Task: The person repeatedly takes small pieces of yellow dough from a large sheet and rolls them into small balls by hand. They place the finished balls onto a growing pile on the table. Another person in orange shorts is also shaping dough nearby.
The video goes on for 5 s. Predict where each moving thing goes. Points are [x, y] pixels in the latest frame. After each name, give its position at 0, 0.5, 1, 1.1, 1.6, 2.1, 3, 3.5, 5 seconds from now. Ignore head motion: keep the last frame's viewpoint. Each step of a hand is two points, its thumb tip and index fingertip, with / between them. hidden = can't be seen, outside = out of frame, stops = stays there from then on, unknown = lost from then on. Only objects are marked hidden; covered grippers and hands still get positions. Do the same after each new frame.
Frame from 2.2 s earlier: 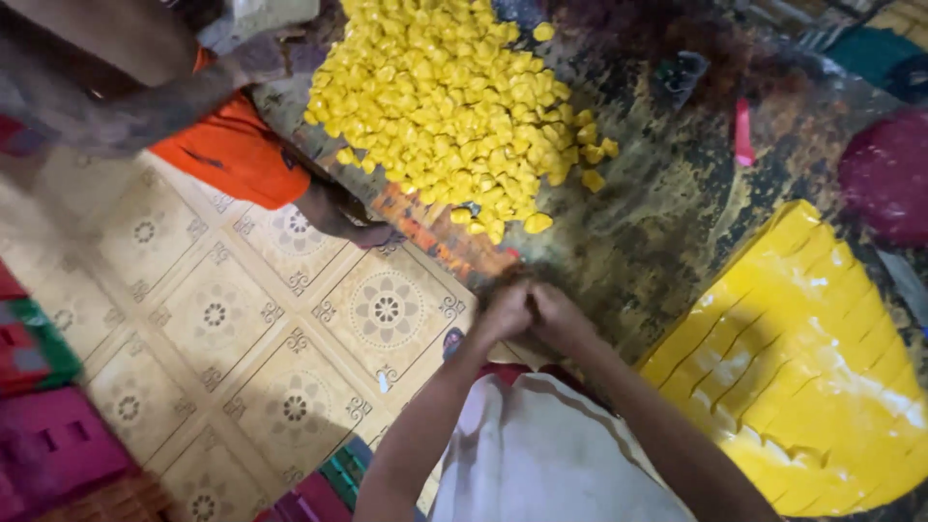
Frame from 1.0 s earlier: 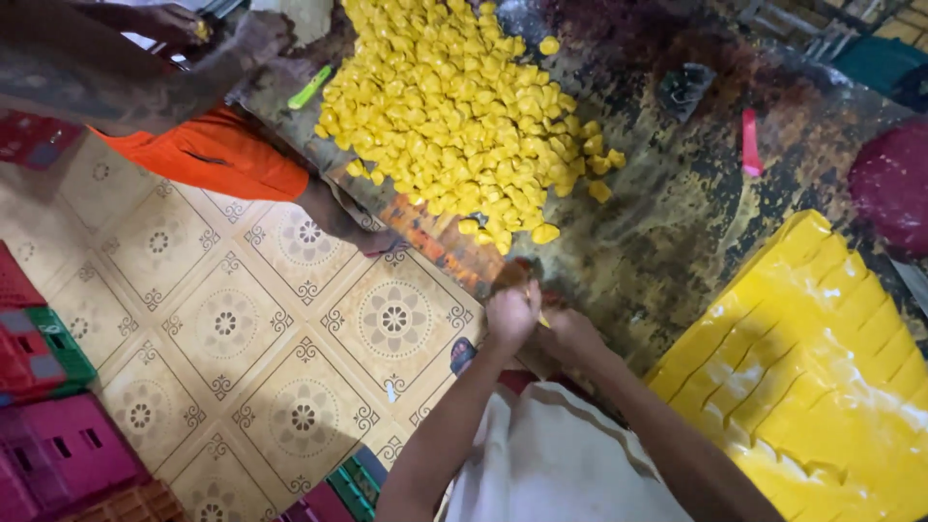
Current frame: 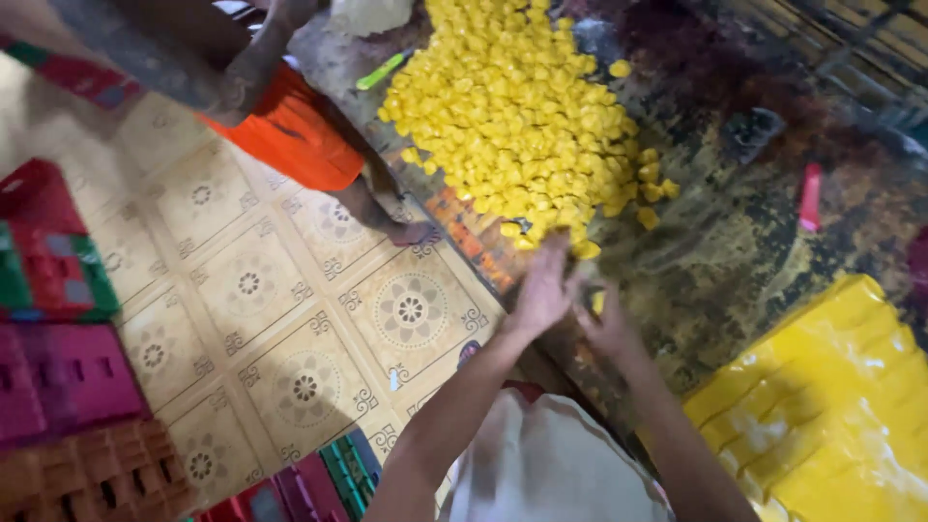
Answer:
left hand: [580, 273]/[569, 249] [572, 299]/[560, 319] [571, 330]/[571, 335] [577, 311]/[569, 330] [573, 258]/[557, 225] [577, 322]/[557, 345] [625, 349]/[617, 347] [776, 349]/[756, 348] [619, 344]/[630, 314]
right hand: [569, 312]/[573, 293] [560, 338]/[569, 340] [560, 345]/[573, 311] [555, 346]/[572, 317] [565, 317]/[572, 302] [561, 362]/[568, 348] [661, 368]/[657, 359] [863, 381]/[864, 373] [674, 400]/[698, 389]

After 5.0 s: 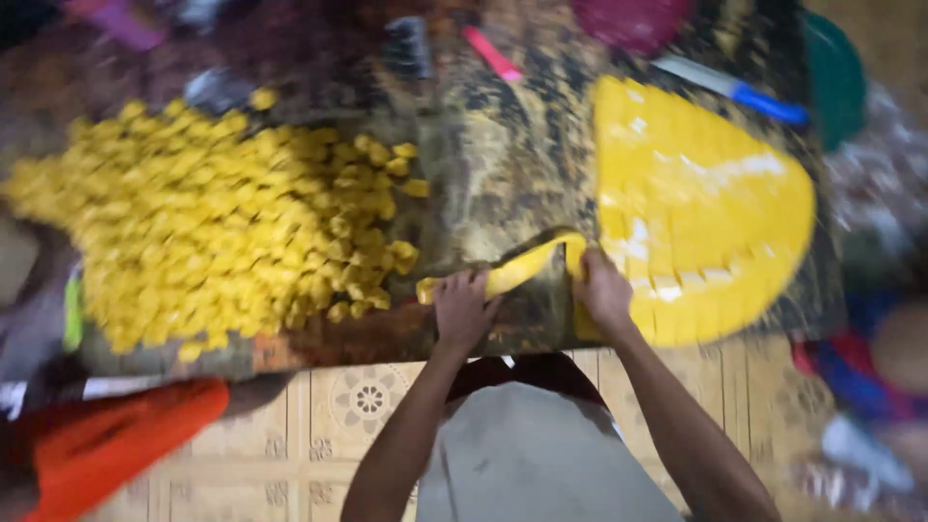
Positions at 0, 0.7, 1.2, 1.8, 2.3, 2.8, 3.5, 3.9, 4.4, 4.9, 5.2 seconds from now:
long yellow dough strip: [522, 268] [546, 262] [521, 277] [556, 265] [560, 262] [561, 259] [561, 259] [567, 253] [569, 251] [569, 246] [573, 257]
left hand: [502, 298]/[484, 270] [486, 341]/[474, 311] [434, 311]/[398, 287] [429, 326]/[442, 343] [428, 280]/[423, 296] [446, 323]/[441, 332] [432, 282]/[433, 299] [450, 318]/[449, 315] [427, 268]/[423, 287] [451, 303]/[455, 328] [421, 274]/[415, 286]
right hand: [574, 290]/[579, 264] [508, 343]/[499, 325] [459, 314]/[458, 281] [456, 380]/[432, 332] [451, 368]/[462, 348] [462, 370]/[437, 315] [462, 349]/[472, 330] [452, 347]/[443, 314] [467, 334]/[468, 318] [457, 345]/[454, 320] [453, 354]/[468, 332]

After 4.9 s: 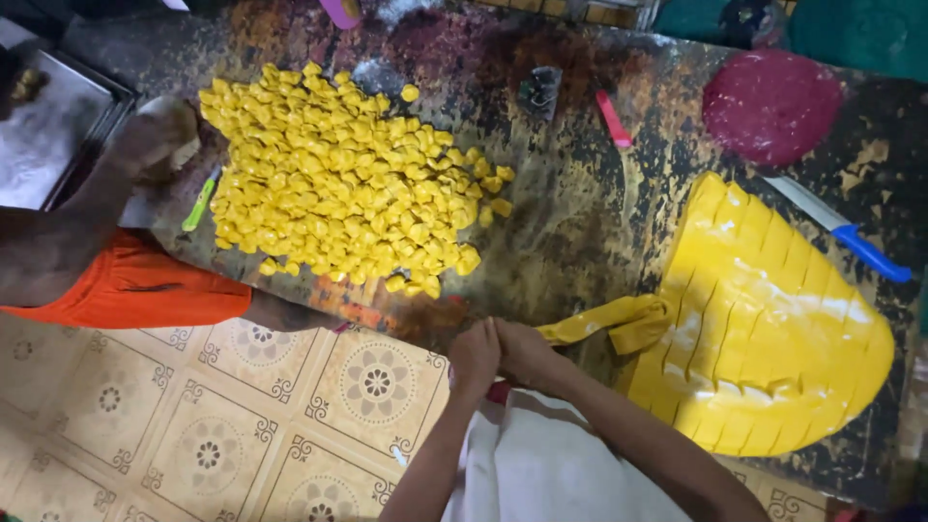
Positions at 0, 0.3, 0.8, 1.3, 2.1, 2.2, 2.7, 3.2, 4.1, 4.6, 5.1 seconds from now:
long yellow dough strip: [616, 315] [616, 322] [617, 323] [619, 321] [626, 320] [624, 316] [623, 319] [622, 312] [631, 327] stops
left hand: [492, 321]/[486, 345] [477, 285]/[468, 294] [497, 313]/[491, 334] [505, 327]/[500, 324] [514, 319]/[510, 324] [515, 307]/[506, 328] [517, 328]/[511, 317] [490, 263]/[475, 265] [512, 296]/[489, 270] [506, 297]/[500, 317] [520, 331]/[520, 336]
right hand: [483, 359]/[489, 337] [479, 361]/[498, 349] [500, 354]/[507, 342] [510, 348]/[504, 314] [529, 340]/[520, 315] [517, 335]/[519, 330] [518, 346]/[512, 303] [497, 358]/[510, 337] [508, 344]/[516, 317] [506, 351]/[517, 348] [526, 356]/[525, 335]

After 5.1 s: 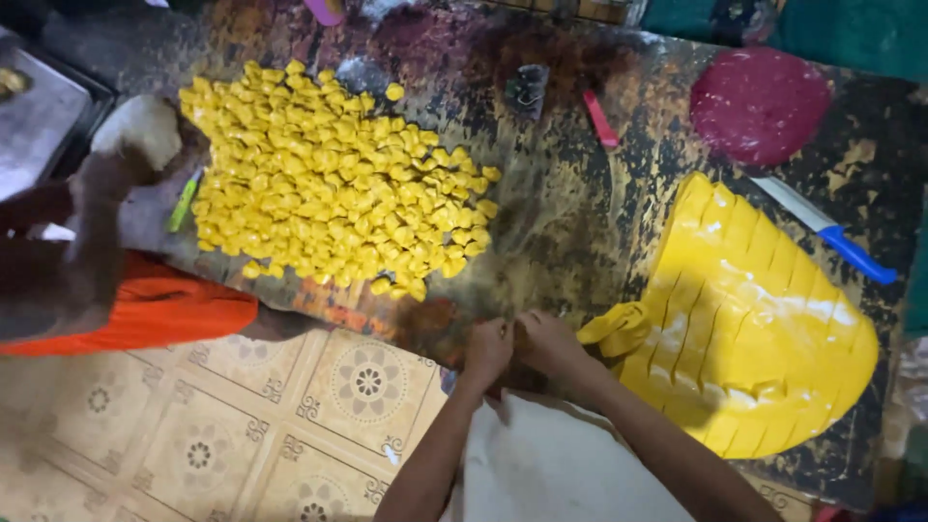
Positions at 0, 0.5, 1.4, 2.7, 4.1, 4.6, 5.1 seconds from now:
long yellow dough strip: [616, 323] [611, 326] [606, 321] [593, 315] [569, 346] [507, 294] [494, 340]
left hand: [509, 326]/[508, 331] [483, 287]/[460, 257] [503, 313]/[484, 281] [504, 304]/[500, 328] [499, 320]/[495, 336] [493, 293]/[475, 265] [482, 286]/[472, 297]
right hand: [514, 351]/[513, 329] [488, 334]/[494, 329] [504, 304]/[487, 306] [506, 356]/[515, 346] [496, 364]/[504, 323] [494, 314]/[500, 288] [495, 352]/[502, 346]

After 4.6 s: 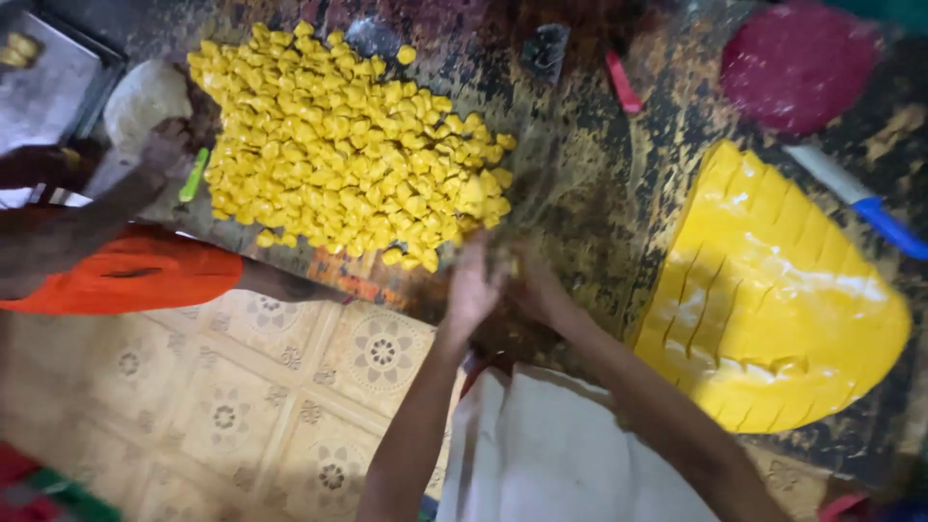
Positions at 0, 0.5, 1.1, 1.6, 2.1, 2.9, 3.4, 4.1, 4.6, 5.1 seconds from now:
long yellow dough strip: [515, 268] [501, 315] hidden hidden [491, 323] [486, 327] [500, 326] [517, 326] [532, 321] [546, 315]
left hand: [501, 267]/[483, 239] [490, 260]/[480, 271] [504, 282]/[495, 302] [509, 309]/[507, 305] [480, 247]/[468, 246] [479, 246]/[464, 246] [506, 291]/[503, 315] [528, 316]/[526, 327] [447, 249]/[439, 256] [545, 323]/[545, 321]
right hand: [502, 289]/[508, 262] [502, 327]/[509, 321] [499, 328]/[507, 316] [508, 335]/[507, 296] [478, 329]/[487, 314] [485, 335]/[493, 324] [506, 336]/[514, 315] [533, 347]/[535, 325] [432, 346]/[434, 342] [558, 317]/[550, 326]

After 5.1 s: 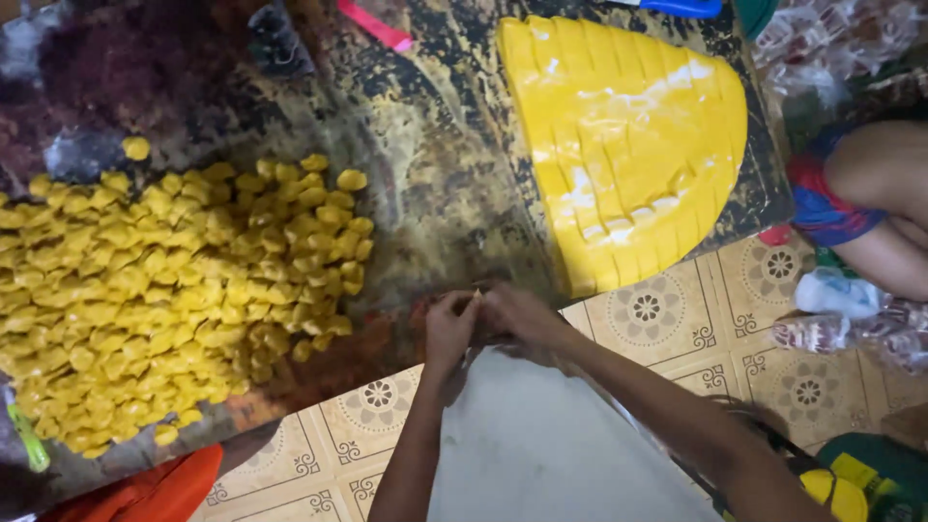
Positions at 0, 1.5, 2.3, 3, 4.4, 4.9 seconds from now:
long yellow dough strip: hidden [491, 255] [500, 243] [524, 257] [535, 223] [532, 234]
left hand: [481, 300]/[480, 297] [437, 267]/[411, 251] [479, 278]/[465, 247] [498, 326]/[464, 297] [430, 309]/[439, 329] [376, 284]/[357, 279]
right hand: [486, 294]/[487, 301] [525, 269]/[529, 238] [538, 268]/[544, 250] [550, 235]/[545, 200] [455, 372]/[447, 340] [425, 329]/[430, 309]

